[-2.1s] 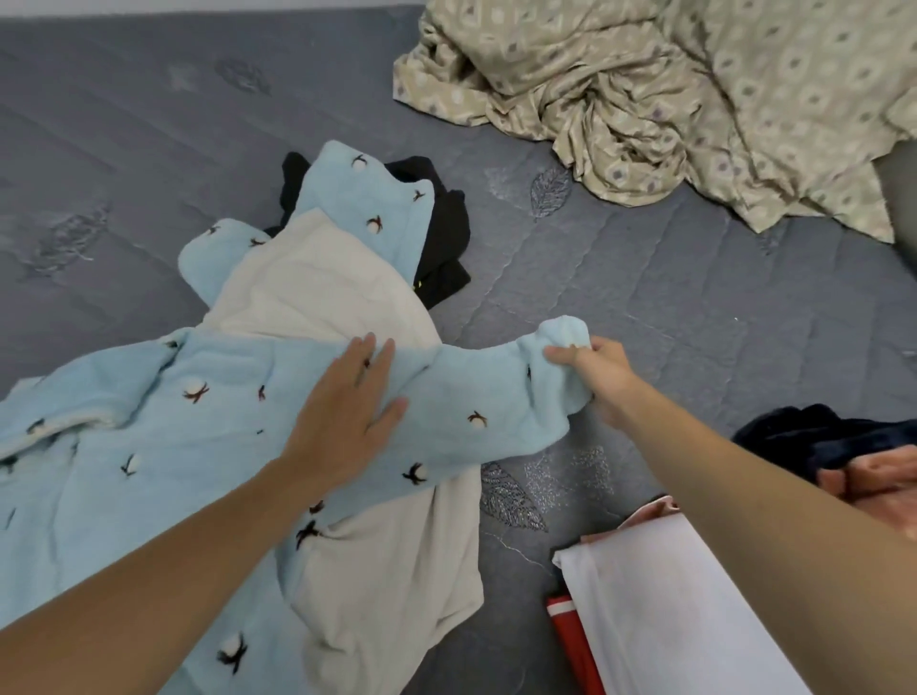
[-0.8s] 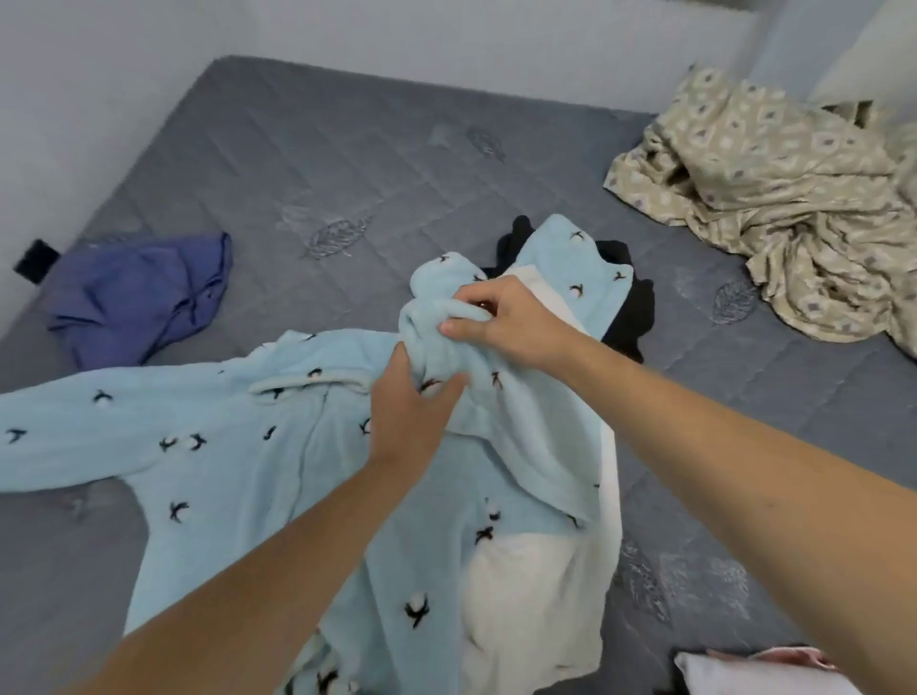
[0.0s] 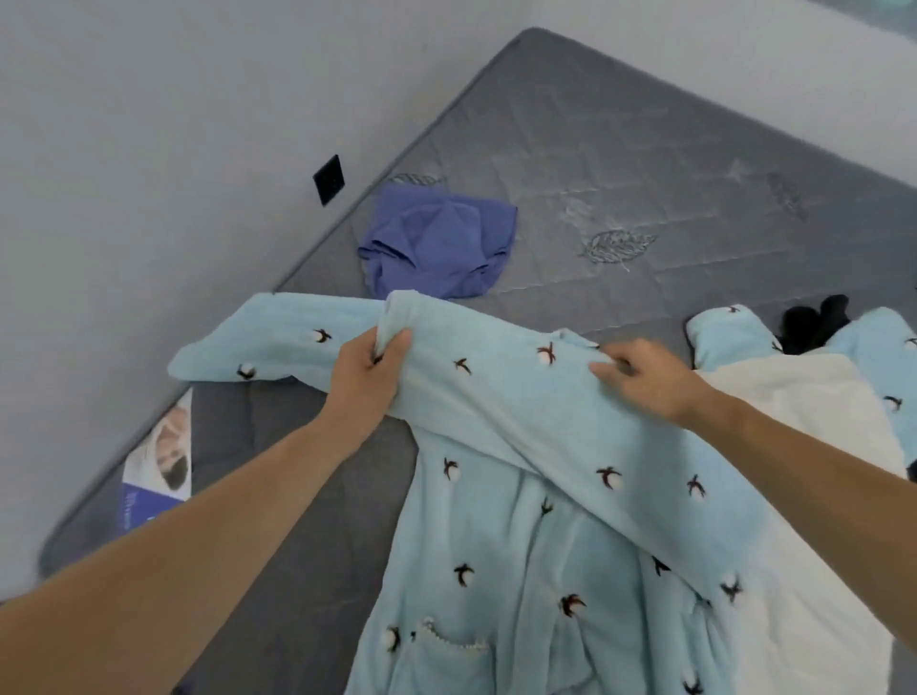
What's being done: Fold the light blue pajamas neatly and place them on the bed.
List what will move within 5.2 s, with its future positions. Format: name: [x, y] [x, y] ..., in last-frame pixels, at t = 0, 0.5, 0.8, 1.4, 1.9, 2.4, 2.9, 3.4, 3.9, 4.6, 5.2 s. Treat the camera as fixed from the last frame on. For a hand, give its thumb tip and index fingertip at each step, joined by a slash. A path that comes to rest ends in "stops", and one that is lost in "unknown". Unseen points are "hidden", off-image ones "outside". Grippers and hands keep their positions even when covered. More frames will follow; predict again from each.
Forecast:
light blue pajama top: [545, 502] [509, 467] [487, 449] [496, 457] [491, 456] [512, 454] [503, 448] [499, 483] [498, 516] [479, 620] [468, 598]
left hand: [405, 331]/[393, 367] [258, 308]/[266, 329] [214, 300]/[219, 307] [204, 303]/[207, 321] [197, 310]/[199, 319] [403, 310]/[407, 291] [464, 315]/[451, 323] [508, 386]/[515, 350] [476, 518]/[480, 460] outside/[374, 692] outside
right hand: [594, 366]/[617, 383] [530, 379]/[536, 385] [472, 337]/[486, 342] [491, 352]/[509, 355] [472, 336]/[503, 345] [511, 345]/[535, 330] [555, 339]/[570, 328] [535, 389]/[539, 346] [531, 545]/[544, 495] outside outside

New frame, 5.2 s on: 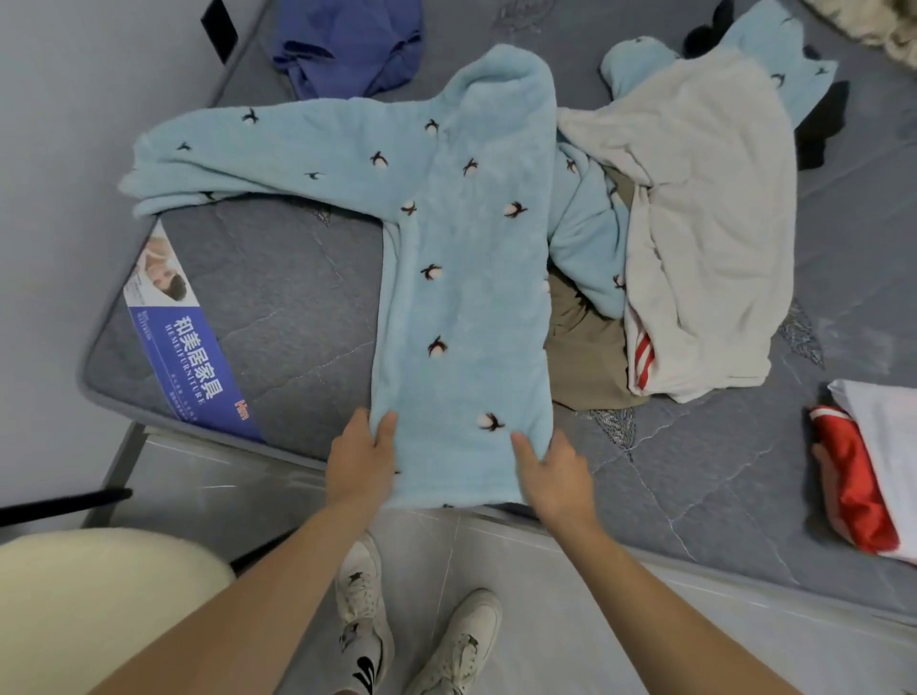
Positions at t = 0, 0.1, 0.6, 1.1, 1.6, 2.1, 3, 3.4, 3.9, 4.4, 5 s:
light blue pajama top: [461, 279] [463, 275] [454, 221] [430, 166] [416, 143] [466, 180] [469, 206] [446, 204] [481, 240] [466, 280] [465, 275]
left hand: [389, 409]/[387, 431] [390, 413]/[374, 424] [243, 198]/[210, 172] [157, 145]/[158, 173] [188, 99]/[153, 66] [328, 124]/[332, 105] [311, 144]/[286, 154] [412, 83]/[404, 77] [508, 125]/[505, 103] [505, 183]/[491, 141] [430, 386]/[403, 341]
right hand: [513, 433]/[529, 435] [518, 442]/[549, 429] [341, 200]/[350, 145] [261, 141]/[269, 106] [262, 96]/[273, 97] [345, 114]/[354, 120] [365, 152]/[371, 106] [398, 35]/[390, 64] [537, 113]/[553, 86] [505, 155]/[500, 118] [508, 375]/[505, 327]

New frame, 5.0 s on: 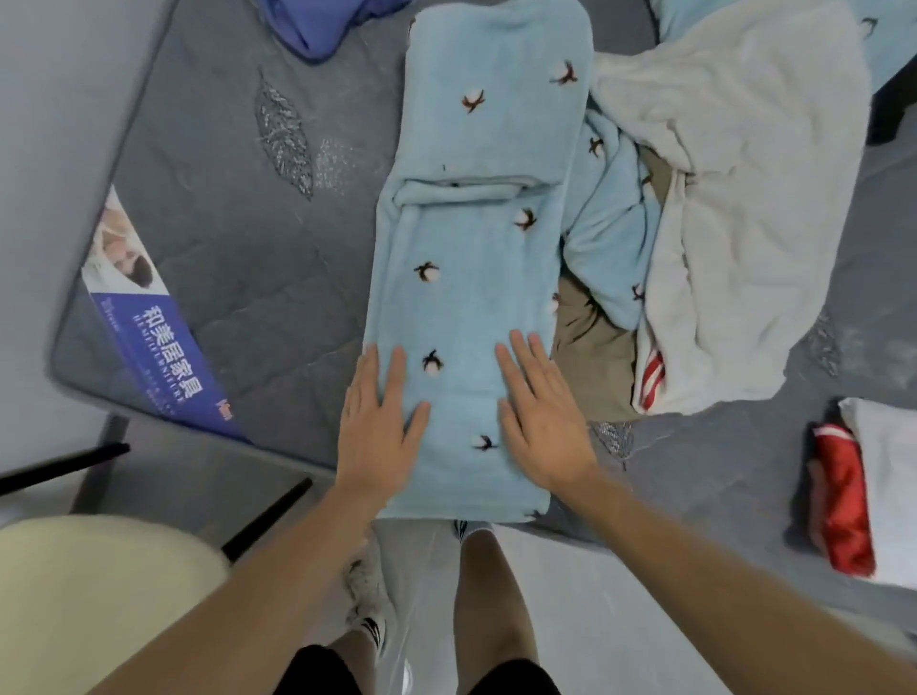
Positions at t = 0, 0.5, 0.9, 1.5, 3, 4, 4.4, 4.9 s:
light blue pajama top: [466, 272] [458, 294] [459, 291] [470, 222] [477, 200] [413, 226] [412, 199] [421, 196]
left hand: [422, 400]/[394, 349] [402, 468]/[370, 406] [371, 494]/[403, 457] [397, 301]/[386, 312] [382, 342]/[421, 282] [340, 210]/[346, 192] [369, 118]/[359, 115] [419, 165]/[406, 114]
right hand: [507, 394]/[507, 343] [475, 510]/[502, 432] [545, 517]/[491, 466] [533, 309]/[555, 294] [541, 360]/[509, 294] [517, 189]/[520, 164] [444, 174]/[443, 113] [438, 154]/[438, 99]

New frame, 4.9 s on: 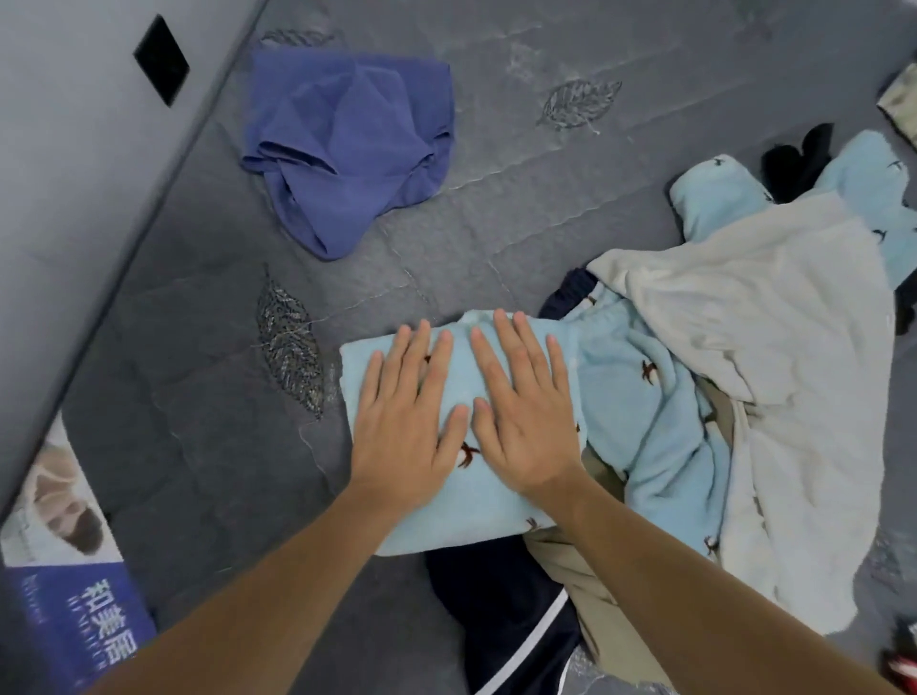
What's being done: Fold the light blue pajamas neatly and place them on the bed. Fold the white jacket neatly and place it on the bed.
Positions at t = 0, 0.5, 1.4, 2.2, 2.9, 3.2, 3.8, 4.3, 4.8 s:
light blue pajama top: [461, 437] [458, 438] [475, 469] outside outside outside outside outside outside
left hand: [459, 401]/[442, 338] [490, 368]/[460, 297] [522, 411]/[499, 383] outside outside outside outside outside outside
right hand: [480, 388]/[482, 328] [499, 382]/[526, 316] [541, 417]/[578, 363] unknown

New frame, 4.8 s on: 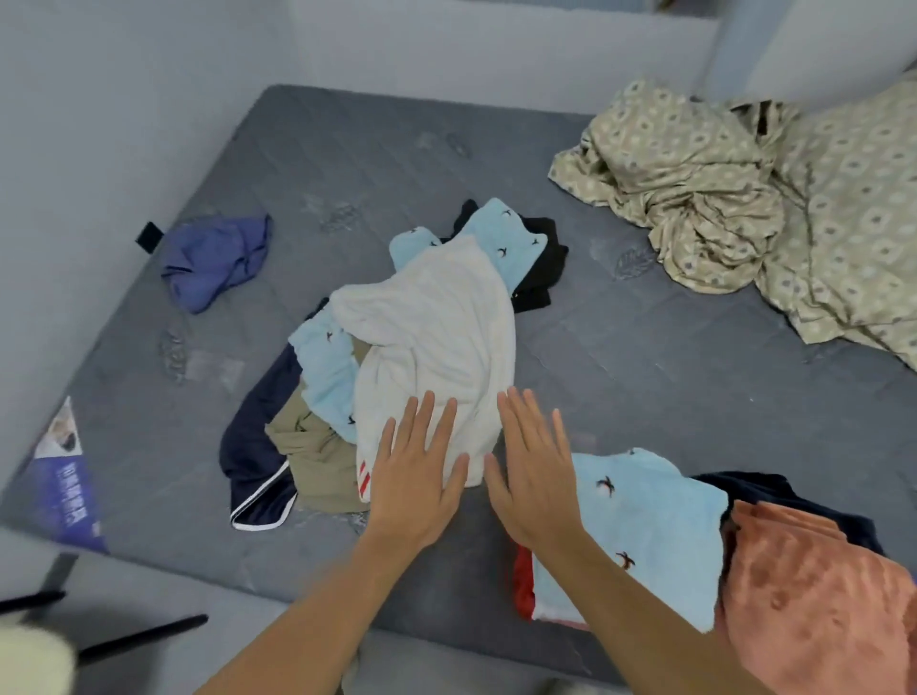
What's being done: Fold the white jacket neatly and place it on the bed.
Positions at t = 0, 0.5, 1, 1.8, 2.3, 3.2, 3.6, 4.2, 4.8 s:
white hooded jacket: [437, 344] [437, 344] [436, 348] [417, 330] [399, 280] [224, 160] [276, 219] [293, 221] [254, 213]
left hand: [458, 451]/[445, 401] [304, 405]/[305, 371] [358, 463]/[381, 429] [361, 349]/[344, 362] outside outside outside outside outside
right hand: [494, 450]/[507, 397] [340, 408]/[363, 371] [367, 469]/[405, 433] [427, 398]/[414, 387] [421, 150]/[419, 165] outside outside outside outside

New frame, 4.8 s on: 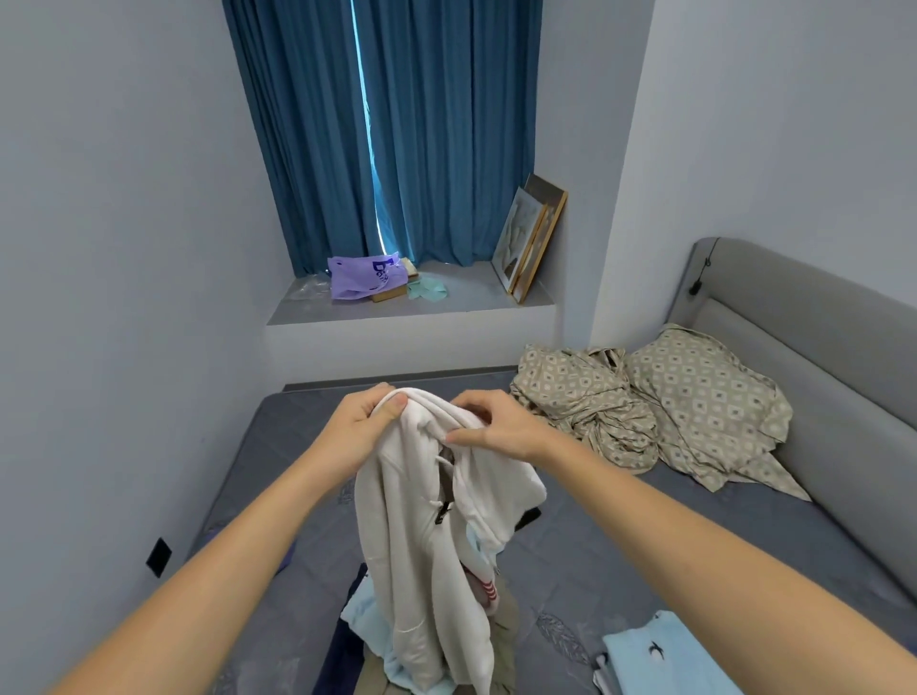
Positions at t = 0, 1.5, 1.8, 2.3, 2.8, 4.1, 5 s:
white hooded jacket: [437, 516] [414, 551] [402, 561] [370, 562] [330, 577] [318, 671] [318, 582]
left hand: [404, 394]/[409, 420] [369, 418]/[367, 434] [392, 426]/[391, 449] [306, 400]/[314, 409] [237, 455]/[251, 464] [243, 644]/[243, 634] [213, 522]/[220, 515]
right hand: [446, 438]/[447, 424] [426, 427]/[448, 445] [396, 402]/[415, 419] [406, 440]/[406, 465] [354, 419]/[371, 435] [312, 604]/[324, 599] [384, 474]/[399, 481]

